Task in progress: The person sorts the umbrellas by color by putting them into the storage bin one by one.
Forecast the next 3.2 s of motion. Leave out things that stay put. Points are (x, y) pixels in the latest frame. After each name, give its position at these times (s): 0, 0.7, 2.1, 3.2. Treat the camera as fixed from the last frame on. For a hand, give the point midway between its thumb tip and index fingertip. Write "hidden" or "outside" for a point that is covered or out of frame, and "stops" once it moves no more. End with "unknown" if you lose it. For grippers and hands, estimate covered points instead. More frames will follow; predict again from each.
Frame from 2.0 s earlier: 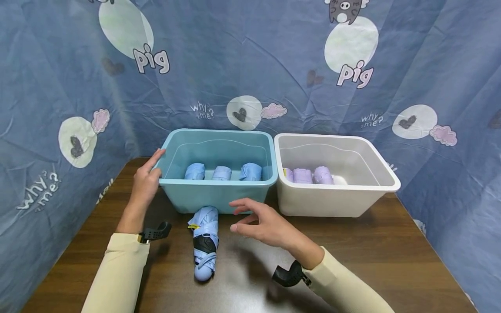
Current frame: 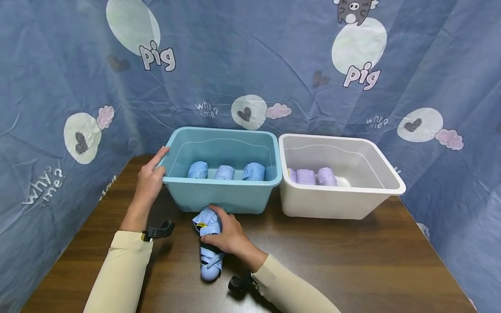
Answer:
folded light blue umbrella with black stripes: (210, 243) (231, 249) (273, 202) (242, 150)
right hand: (199, 221) (221, 225) (267, 174) (242, 136)

